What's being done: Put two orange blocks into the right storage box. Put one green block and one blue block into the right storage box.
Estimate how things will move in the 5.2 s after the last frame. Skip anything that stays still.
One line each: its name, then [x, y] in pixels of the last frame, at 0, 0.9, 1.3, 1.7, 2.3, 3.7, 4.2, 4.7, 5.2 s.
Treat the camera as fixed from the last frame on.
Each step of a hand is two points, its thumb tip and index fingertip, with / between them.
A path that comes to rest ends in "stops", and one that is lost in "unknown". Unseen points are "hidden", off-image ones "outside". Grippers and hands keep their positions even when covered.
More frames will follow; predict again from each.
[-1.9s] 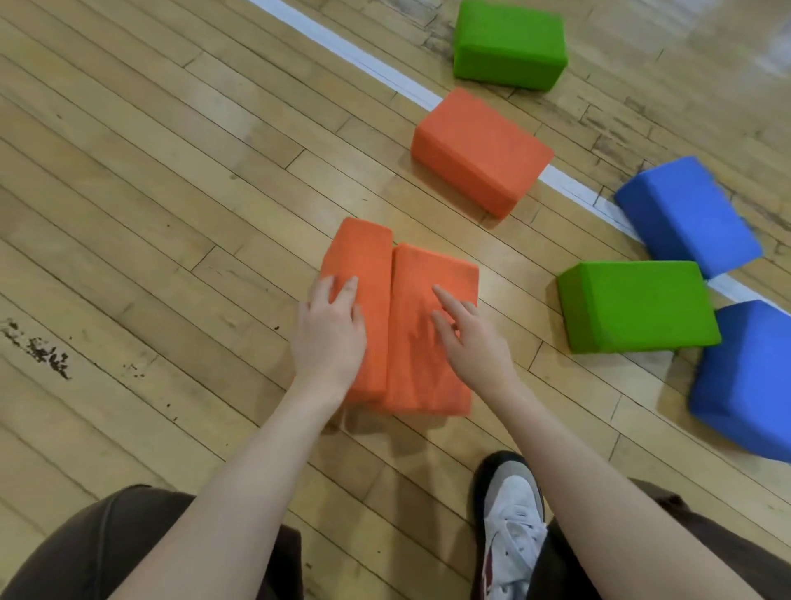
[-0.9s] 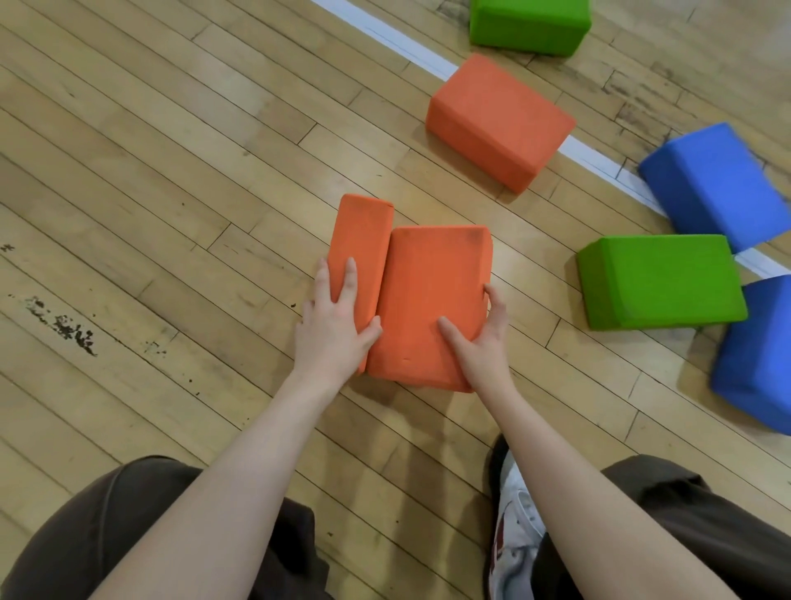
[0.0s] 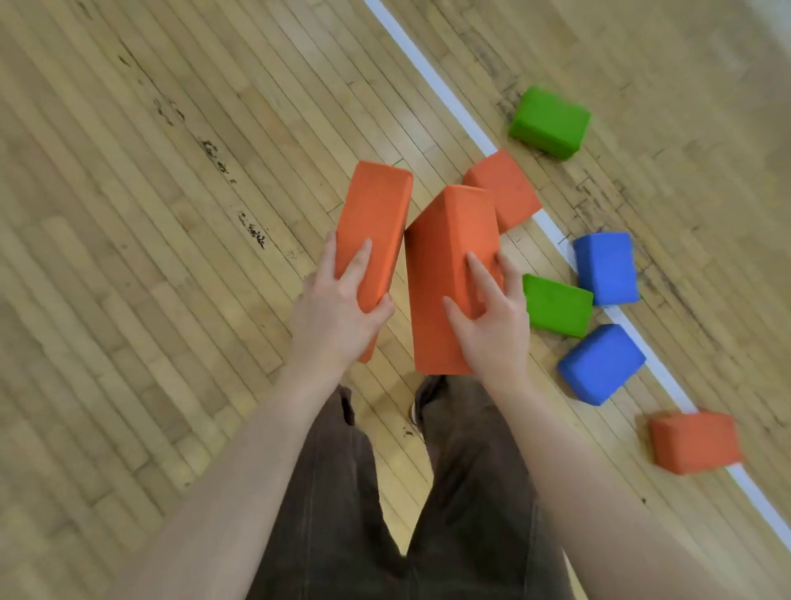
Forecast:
orange foam block: [372, 241] [273, 549] outside outside outside outside outside outside hidden
orange foam block: [452, 278] [359, 577] outside outside outside outside outside outside hidden
left hand: [394, 289]/[365, 231] outside outside unknown
right hand: [444, 297]/[469, 251] outside outside outside outside outside outside outside outside

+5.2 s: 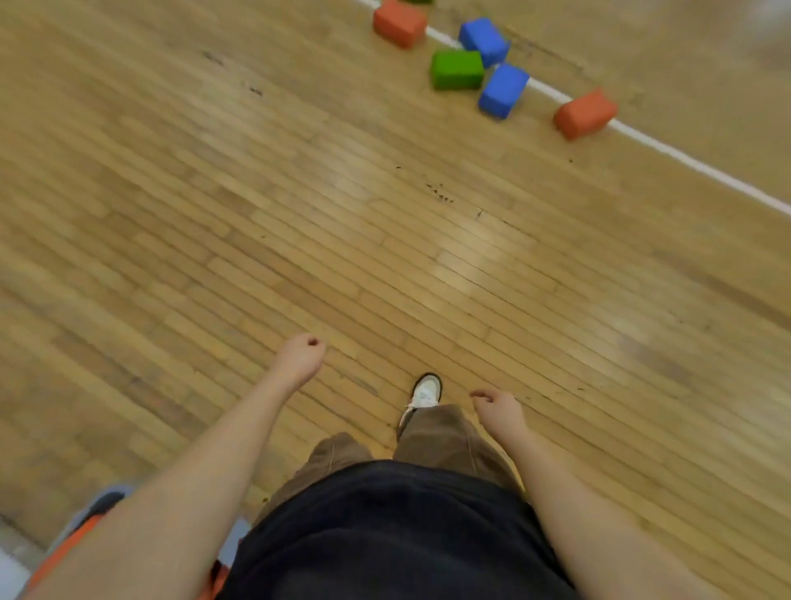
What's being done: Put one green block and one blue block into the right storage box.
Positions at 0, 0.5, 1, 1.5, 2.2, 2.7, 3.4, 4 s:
left hand: [321, 344]/[324, 354] [393, 273]/[389, 285] [435, 103]/[427, 117] outside outside [453, 9]/[451, 8] [452, 73]/[452, 59] [462, 68]/[464, 52]
right hand: [479, 397]/[470, 391] [532, 255]/[525, 255] [565, 109]/[557, 119] [539, 10]/[532, 23] outside [467, 31]/[470, 25] [460, 74]/[463, 66] [474, 54]/[476, 51]

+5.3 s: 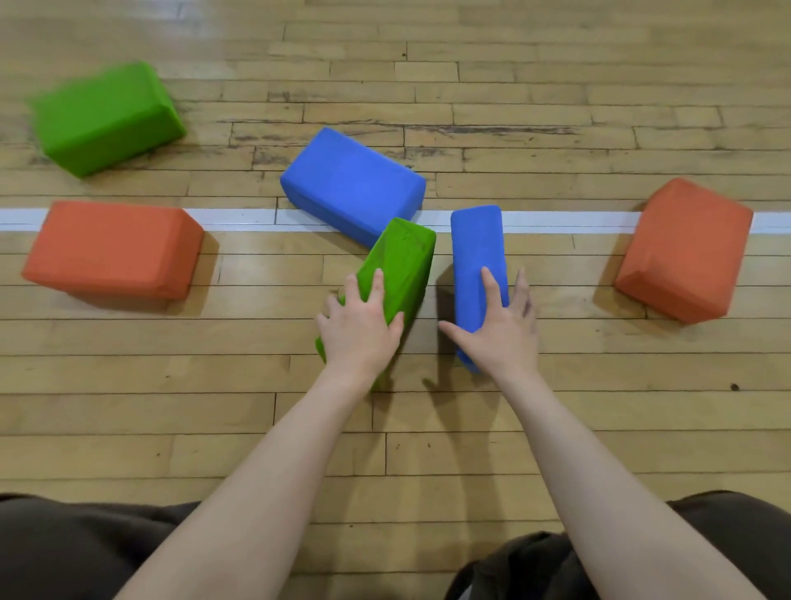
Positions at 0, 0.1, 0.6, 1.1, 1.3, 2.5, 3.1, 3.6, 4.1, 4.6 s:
green foam block: [388, 285] [388, 284] [352, 272] [219, 198] hidden hidden hidden hidden hidden hidden
blue foam block: [478, 278] [476, 278] [470, 279] [680, 330] hidden hidden hidden hidden hidden hidden
left hand: [399, 309]/[373, 264] [398, 309]/[373, 262] [327, 303]/[304, 239] unknown
right hand: [445, 320]/[487, 267] [444, 323]/[483, 266] [416, 307]/[472, 245] unknown

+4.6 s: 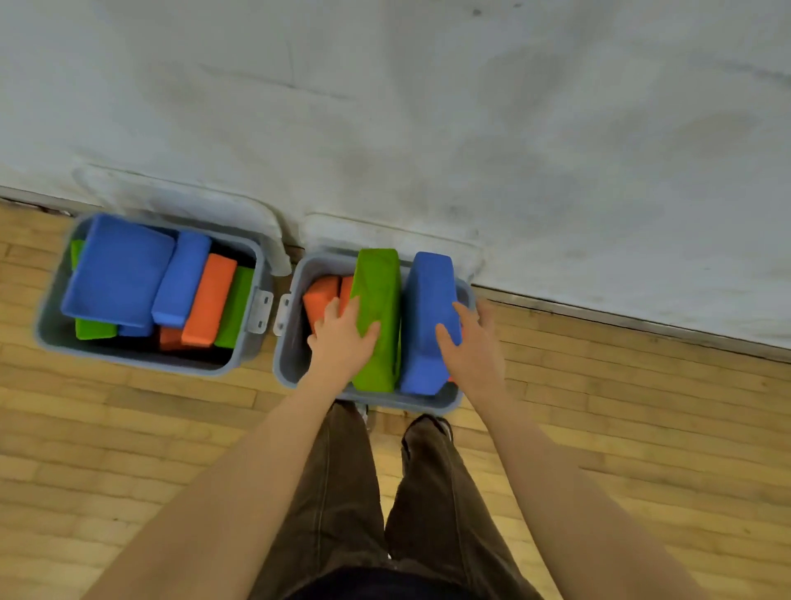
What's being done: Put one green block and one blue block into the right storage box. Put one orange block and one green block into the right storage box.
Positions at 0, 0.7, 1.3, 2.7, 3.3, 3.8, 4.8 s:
green foam block: [376, 318] [389, 348] [389, 348] hidden hidden hidden hidden
blue foam block: [429, 322] [421, 336] [421, 336] hidden hidden hidden hidden
left hand: [376, 322]/[356, 296] [307, 455]/[311, 457] outside outside outside outside outside
right hand: [439, 325]/[454, 302] [461, 401]/[452, 397] [473, 540]/[466, 531] outside outside outside outside

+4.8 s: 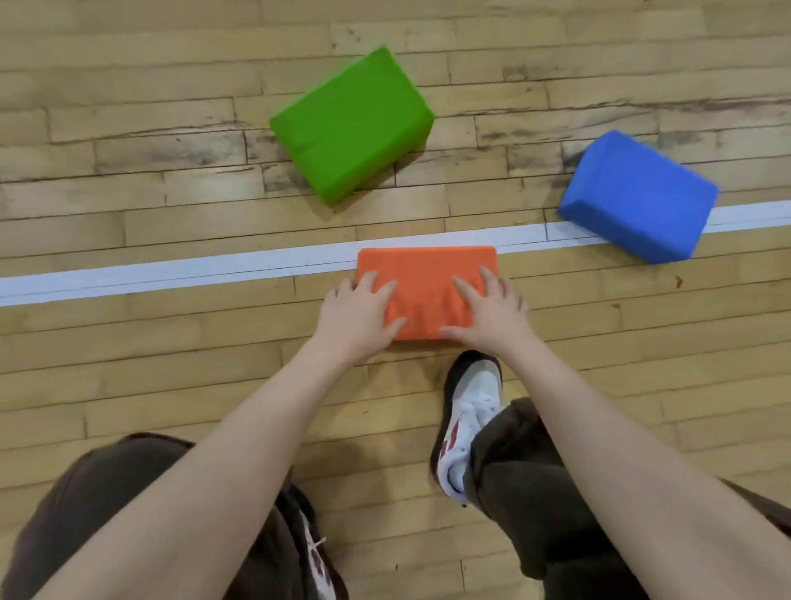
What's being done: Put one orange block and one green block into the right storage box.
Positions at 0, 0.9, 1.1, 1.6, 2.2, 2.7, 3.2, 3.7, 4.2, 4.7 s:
orange foam block: [426, 292] [355, 268] [347, 273] [298, 235] [215, 172] [230, 176] [240, 174] [230, 174] [57, 120] hidden
green foam block: [352, 125] [352, 125] [352, 125] [352, 125] [354, 113] [344, 144] [341, 153] [320, 148] [336, 77] hidden
left hand: [405, 315]/[395, 273] [338, 287]/[330, 265] [333, 319]/[320, 257] [280, 275]/[269, 233] [224, 216]/[194, 199] [245, 220]/[204, 195] [256, 226]/[216, 198] [241, 220]/[202, 186] outside unknown
right hand: [439, 328]/[456, 274] [378, 273]/[385, 259] [363, 273]/[371, 258] [303, 196]/[311, 165] [293, 176]/[308, 125] [340, 217]/[325, 187] [323, 203]/[382, 177] [312, 193]/[322, 145] [302, 136]/outside unknown

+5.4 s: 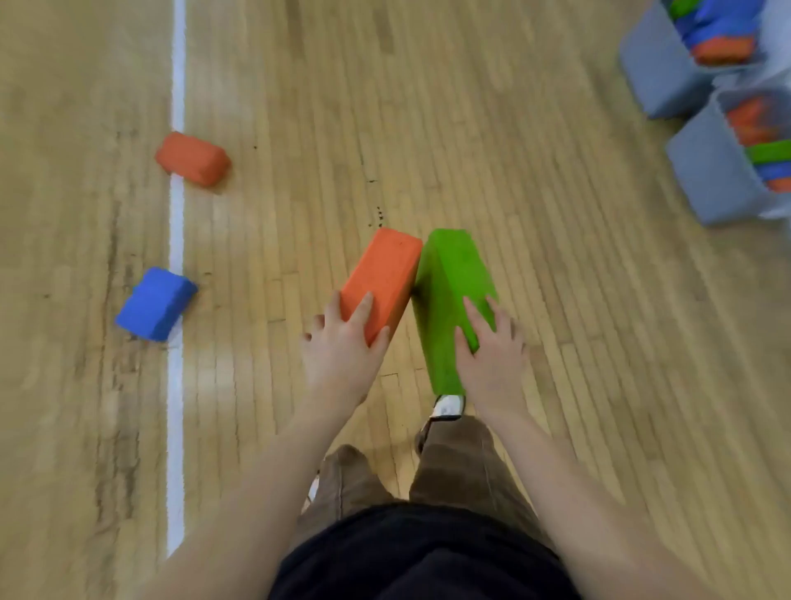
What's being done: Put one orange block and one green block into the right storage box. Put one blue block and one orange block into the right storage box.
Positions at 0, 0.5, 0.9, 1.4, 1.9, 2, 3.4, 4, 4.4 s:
orange foam block: [381, 285] [591, 211] [612, 112] [756, 74] outside outside [790, 95] stops
green foam block: [454, 307] [650, 260] [657, 171] [730, 195] outside outside [750, 168] stops
left hand: [387, 323]/[366, 287] [627, 204]/[612, 177] [645, 83]/[633, 67] outside outside outside outside outside outside/[772, 28]
right hand: [458, 330]/[466, 299] [692, 246]/[712, 229] [706, 117]/[722, 108] outside outside outside outside outside outside

